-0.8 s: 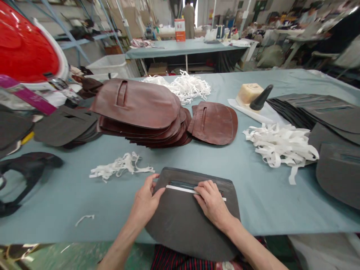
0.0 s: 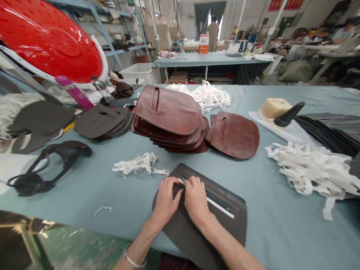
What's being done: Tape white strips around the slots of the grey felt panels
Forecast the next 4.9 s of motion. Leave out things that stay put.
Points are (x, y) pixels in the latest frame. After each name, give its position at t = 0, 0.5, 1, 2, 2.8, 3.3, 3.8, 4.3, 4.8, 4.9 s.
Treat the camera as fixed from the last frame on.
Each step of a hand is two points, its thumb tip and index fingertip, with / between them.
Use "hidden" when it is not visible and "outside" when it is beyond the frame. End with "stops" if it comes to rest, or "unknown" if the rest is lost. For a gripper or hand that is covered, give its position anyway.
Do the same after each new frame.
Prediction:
thin white strip: (206, 198) (205, 197) (206, 199) (206, 198) (205, 200) (203, 199) (202, 196) (210, 206) stops
left hand: (179, 189)/(179, 183) (180, 191)/(187, 183) (180, 192)/(187, 185) (205, 217)/(211, 202) (197, 214)/(206, 205) (189, 192)/(195, 184) (192, 197)/(199, 193) (198, 211)/(207, 202) (207, 225)/(216, 217) (207, 227)/(219, 223)
right hand: (189, 187)/(185, 185) (199, 200)/(195, 195) (190, 193)/(187, 188) (230, 230)/(223, 218) (227, 228)/(220, 231) (214, 204)/(207, 197) (201, 210)/(194, 201) (234, 243)/(221, 227) (237, 247)/(228, 234) (236, 249)/(225, 237)

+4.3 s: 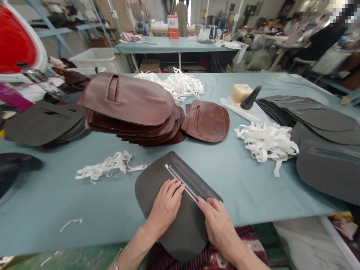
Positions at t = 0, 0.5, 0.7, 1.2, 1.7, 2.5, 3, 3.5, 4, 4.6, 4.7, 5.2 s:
grey slotted felt panel: (178, 204) (176, 203) (177, 202) (175, 202) (194, 194) (193, 188) (187, 190) stops
thin white strip: (187, 189) (187, 190) (187, 190) (186, 190) (199, 196) (195, 194) (192, 196) stops
thin white strip: hidden hidden hidden hidden hidden hidden hidden (130, 171) (130, 174) (129, 172) (130, 173) (177, 179)
small bunch of thin white strips: (109, 166) (109, 166) (109, 166) (109, 166) (109, 166) (104, 166) (84, 168) (104, 168) (99, 167) (102, 171) (101, 169) (91, 157)
left hand: (177, 196)/(184, 186) (186, 206)/(193, 197) (186, 208)/(196, 201) (194, 219)/(203, 208) (171, 197)/(180, 189) (129, 173)/(131, 169) (113, 172)/(115, 171) (127, 178)/(130, 175) (122, 175)/(126, 172) (121, 173)/(127, 168) (118, 170)/(123, 165) (103, 163)/(99, 151)
right hand: (209, 213)/(197, 204) (211, 215)/(203, 208) (210, 218)/(201, 211) (206, 217)/(199, 216) (197, 224)/(198, 219) (153, 174)/(153, 172) (159, 164)/(158, 168) (131, 165)/(138, 170) (135, 168)/(140, 170) (133, 171)/(138, 172) (134, 172)/(140, 173) (168, 169)/(172, 173)

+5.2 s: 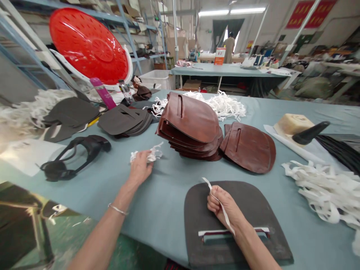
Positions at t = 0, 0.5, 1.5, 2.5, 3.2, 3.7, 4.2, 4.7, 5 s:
grey slotted felt panel: (235, 221) (235, 221) (235, 221) (235, 221) (235, 221) (235, 221) (235, 221) (231, 203) (227, 203)
thin white strip: (234, 230) (234, 230) (234, 230) (234, 230) (234, 230) (234, 230) (234, 230) (225, 207) (216, 202)
thin white strip: (219, 204) (230, 212) (225, 226) (219, 223) (219, 221) (223, 222) (221, 221) (218, 216) (212, 210)
small bunch of thin white strips: (146, 155) (148, 170) stops
left hand: (152, 163)/(153, 152) (171, 201)/(180, 188) (207, 219)/(203, 227) (188, 211)/(187, 214) (187, 210)/(187, 214) (189, 222)/(199, 213) (190, 230)/(207, 217) (210, 232)/(215, 214) (201, 216)/(201, 202)
right hand: (211, 190)/(213, 195) (224, 197)/(224, 200) (252, 231)/(253, 239) (254, 237)/(256, 248) (254, 235)/(256, 245) (260, 240)/(260, 244) (261, 241)/(259, 244) (235, 237)/(226, 228) (234, 221)/(232, 224)

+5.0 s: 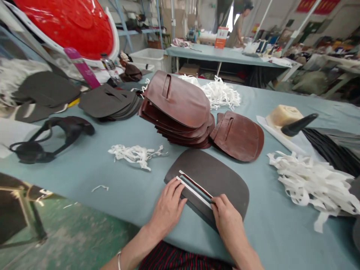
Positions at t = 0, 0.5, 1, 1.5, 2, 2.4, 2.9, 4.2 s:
thin white strip: (199, 186) (199, 187) (203, 192) stops
thin white strip: (196, 194) (196, 194) (201, 202) (197, 199) (200, 203) stops
left hand: (184, 199)/(186, 186) (182, 196)/(182, 186) (177, 195)/(180, 182) (180, 196)/(184, 181) (182, 197)/(185, 183) (184, 198)/(189, 186) (196, 205)/(200, 189) (179, 193)/(186, 183)
right hand: (215, 204)/(213, 207) (215, 202)/(215, 206) (189, 187)/(181, 184) (208, 216)/(201, 204) (228, 237)/(219, 225) (224, 223)/(216, 217) (206, 205)/(200, 190) (192, 202)/(190, 194)

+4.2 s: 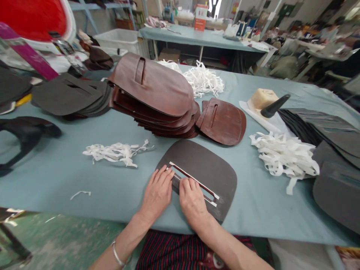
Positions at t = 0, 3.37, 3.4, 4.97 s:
grey slotted felt panel: (197, 180) outside outside outside
grey slotted felt panel: (340, 197) (208, 194) (208, 195) hidden
left hand: (170, 183)/(176, 173) (186, 174)/(180, 169) (185, 174)/(180, 169) unknown

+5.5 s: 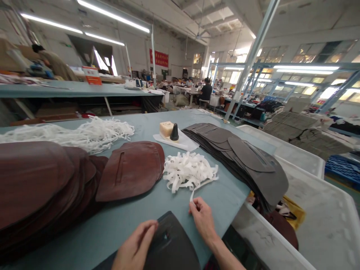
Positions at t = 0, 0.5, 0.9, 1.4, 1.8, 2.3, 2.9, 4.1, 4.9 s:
large bunch of wide white strips: (190, 170) (190, 178) (203, 163) (198, 168) stops
wide white strip: (192, 195) (182, 209) (167, 237) outside outside (123, 255) (122, 254) (122, 256) (122, 261)
right hand: (191, 203)/(192, 210) (191, 201)/(184, 196) (203, 183)/(201, 177) outside (155, 240)/(163, 244) (160, 224)/(165, 229) (167, 221)/(166, 226) (125, 251)/(133, 246) (146, 249)/(139, 253)

